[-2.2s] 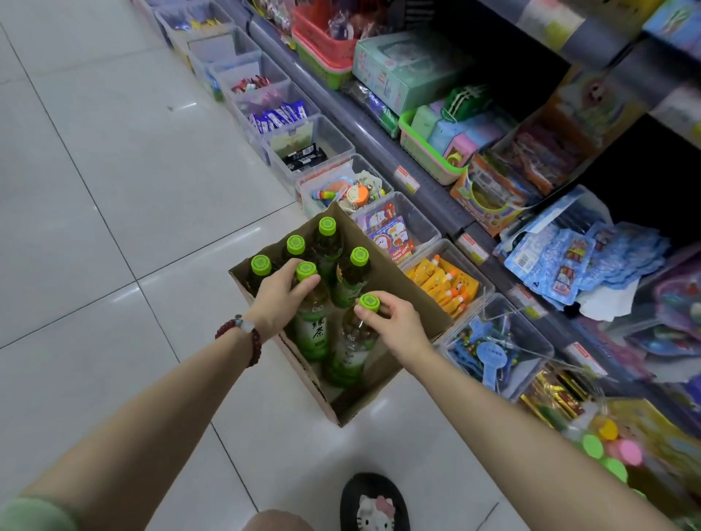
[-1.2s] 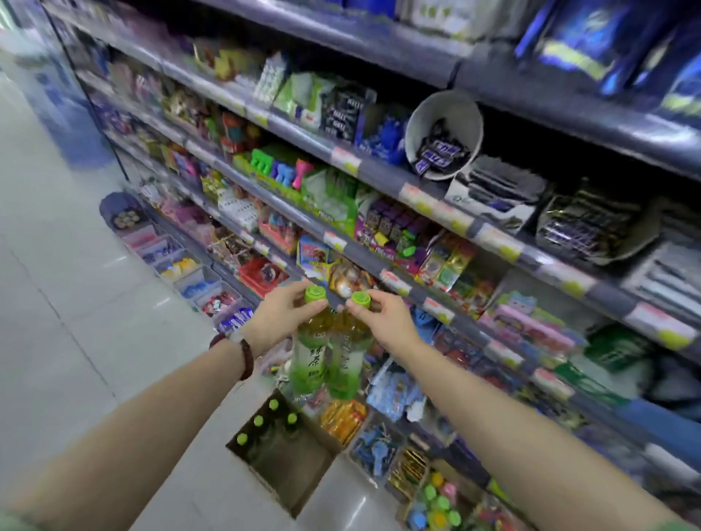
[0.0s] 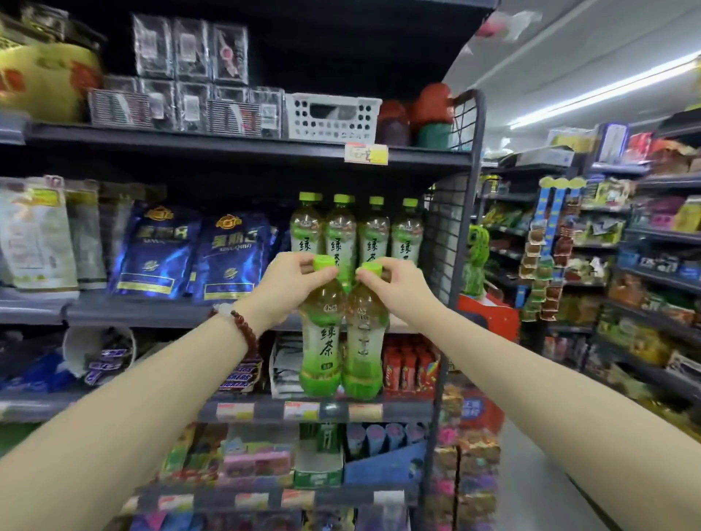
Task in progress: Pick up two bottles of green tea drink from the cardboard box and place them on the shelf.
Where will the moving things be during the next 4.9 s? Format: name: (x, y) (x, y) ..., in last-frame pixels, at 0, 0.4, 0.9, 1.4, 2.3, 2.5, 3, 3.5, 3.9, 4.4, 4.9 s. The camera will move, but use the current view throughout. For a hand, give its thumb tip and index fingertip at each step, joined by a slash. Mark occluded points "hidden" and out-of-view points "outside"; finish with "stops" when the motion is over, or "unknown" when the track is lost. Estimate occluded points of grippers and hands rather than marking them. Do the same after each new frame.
green tea bottle: (322, 331) (362, 263) (375, 247) stops
green tea bottle: (366, 334) (400, 271) (411, 256) (406, 254) (405, 252) (405, 256) (405, 255) stops
left hand: (338, 269)/(339, 266) (382, 211)/(381, 206) (395, 199)/(392, 193) (382, 209)/(375, 199) (379, 272)/(356, 255) (380, 281)/(359, 260) (379, 279)/(356, 255) (376, 276)/(360, 263) (377, 283)/(358, 260) (349, 313)/(342, 301) (217, 424)/(209, 420)
right hand: (356, 269)/(358, 279) (400, 214)/(400, 219) (413, 200)/(413, 205) (404, 202)/(407, 205) (395, 265)/(406, 249) (394, 269)/(407, 254) (396, 267)/(406, 253) (396, 272)/(406, 267) (400, 284)/(410, 272) (387, 312)/(391, 292) (259, 407)/(266, 395)

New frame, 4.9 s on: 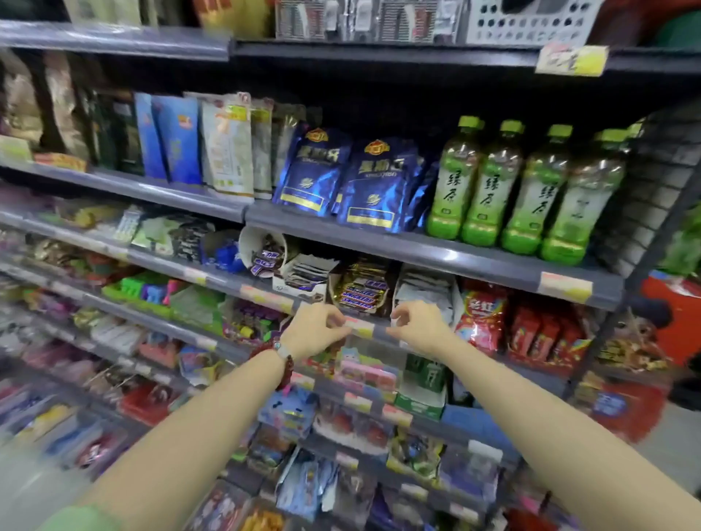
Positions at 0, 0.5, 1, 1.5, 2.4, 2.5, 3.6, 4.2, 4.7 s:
green tea bottle: hidden outside outside outside outside outside outside (166, 427) (239, 345)
green tea bottle: hidden outside outside outside outside outside outside (206, 426) (283, 349)
left hand: (350, 330)/(343, 325) (203, 407)/(197, 413) (147, 487)/(145, 491) outside outside outside (158, 524)/(157, 518) (185, 385)/(188, 387) (270, 292)/(269, 302)
right hand: (386, 327)/(392, 320) (244, 398)/(253, 394) (188, 468)/(195, 466) outside outside outside (171, 522)/(175, 519) (199, 391)/(205, 395) (289, 296)/(296, 307)

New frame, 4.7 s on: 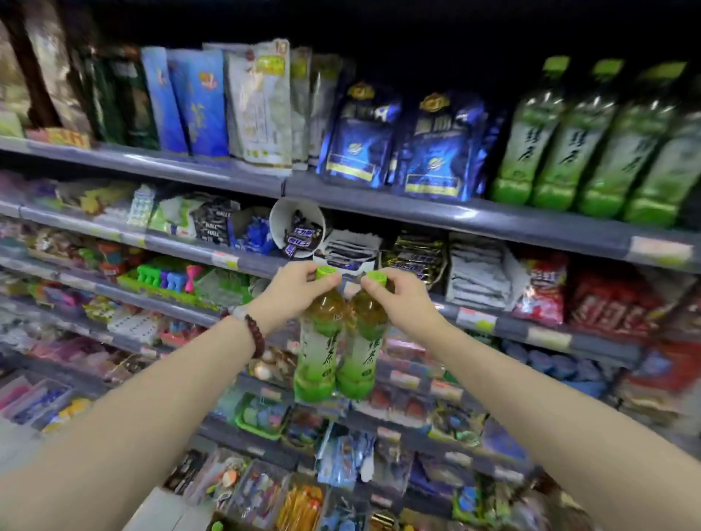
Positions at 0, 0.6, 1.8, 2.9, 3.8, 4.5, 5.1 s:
green tea bottle: (320, 338) (544, 229) (548, 133) (534, 134) (526, 140) stops
green tea bottle: (363, 338) (606, 235) (609, 132) (581, 139) (571, 147) stops
left hand: (339, 276)/(336, 287) (582, 141)/(574, 158) (596, 45)/(581, 47) (546, 160)/(518, 137) (541, 167)/(504, 144) (529, 188)/(506, 161) (503, 229)/(494, 210)
right hand: (361, 280)/(366, 290) (618, 135)/(603, 161) (627, 53)/(649, 52) (557, 167)/(583, 147) (552, 172)/(582, 151) (556, 173)/(583, 159) (541, 227)/(550, 206)

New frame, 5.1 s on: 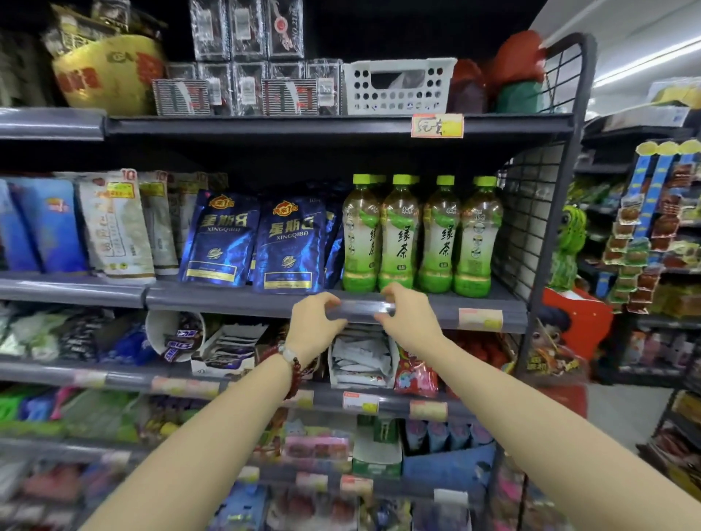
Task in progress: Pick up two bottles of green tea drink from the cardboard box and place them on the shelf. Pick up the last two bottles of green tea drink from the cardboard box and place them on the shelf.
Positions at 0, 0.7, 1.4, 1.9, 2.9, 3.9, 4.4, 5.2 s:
green tea bottle: hidden hidden outside outside outside outside outside (221, 444)
green tea bottle: hidden outside outside outside outside outside outside (284, 431)
left hand: (344, 318)/(338, 300) (140, 468)/(133, 457) outside outside outside outside outside (256, 358)/(260, 369)
right hand: (376, 312)/(384, 291) (181, 446)/(196, 425) outside outside outside outside (77, 524)/outside (276, 348)/(286, 365)

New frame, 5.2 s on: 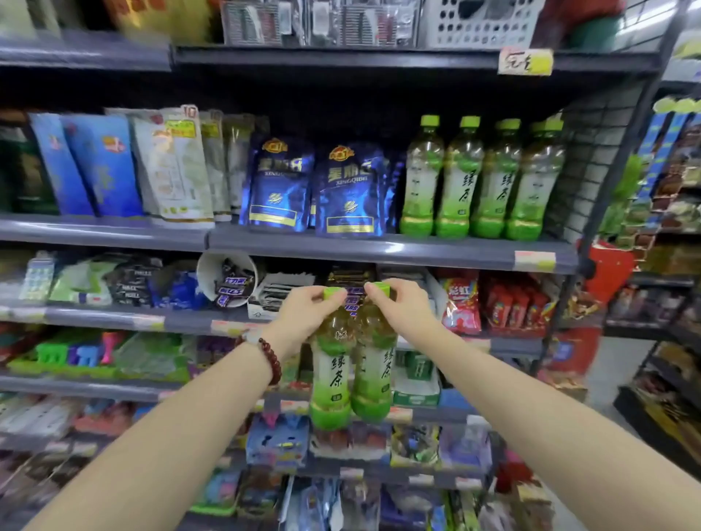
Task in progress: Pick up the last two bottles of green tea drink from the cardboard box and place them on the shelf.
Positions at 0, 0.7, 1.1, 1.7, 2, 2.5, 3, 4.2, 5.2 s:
green tea bottle: (333, 361) (529, 202) (538, 178) (522, 178) (520, 177) (512, 182) (511, 179) (503, 187) (506, 182)
green tea bottle: (375, 355) (551, 212) (563, 188) (552, 188) (551, 185) (546, 189) (545, 185) (536, 192) (547, 185)
left hand: (345, 292)/(346, 303) (550, 134)/(545, 139) (569, 117)/(561, 120) (544, 148)/(518, 121) (534, 183)/(505, 128) (525, 208)/(484, 184) (518, 201)/(491, 185) (501, 207)/(475, 192) (487, 224)/(480, 209)
right hand: (365, 282)/(368, 299) (567, 129)/(558, 147) (591, 110)/(585, 121) (574, 122)/(564, 135) (544, 174)/(595, 131) (538, 211)/(554, 186) (535, 201)/(556, 184) (527, 209)/(548, 202) (528, 230)/(538, 220)

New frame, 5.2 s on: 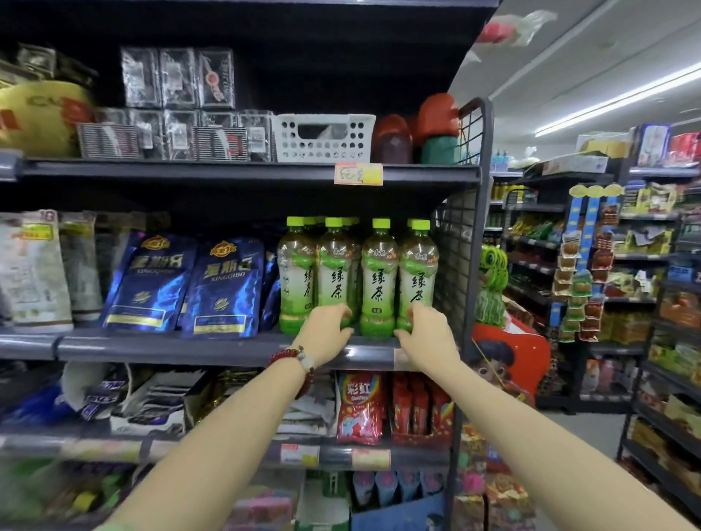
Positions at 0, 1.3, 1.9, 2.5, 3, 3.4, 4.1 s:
green tea bottle: (335, 274) (321, 277) (323, 276) (326, 277) stops
left hand: (352, 322)/(350, 306) (308, 294)/(293, 275) (303, 297)/(291, 276) (302, 300)/(299, 284) (301, 300)/(288, 294) (301, 312)/(285, 298) (307, 305)/(287, 288)
right hand: (397, 328)/(408, 316) (320, 293)/(355, 276) (323, 295)/(356, 277) (325, 298)/(355, 283) (331, 304)/(355, 289) (334, 307)/(352, 294) (328, 302)/(355, 295)

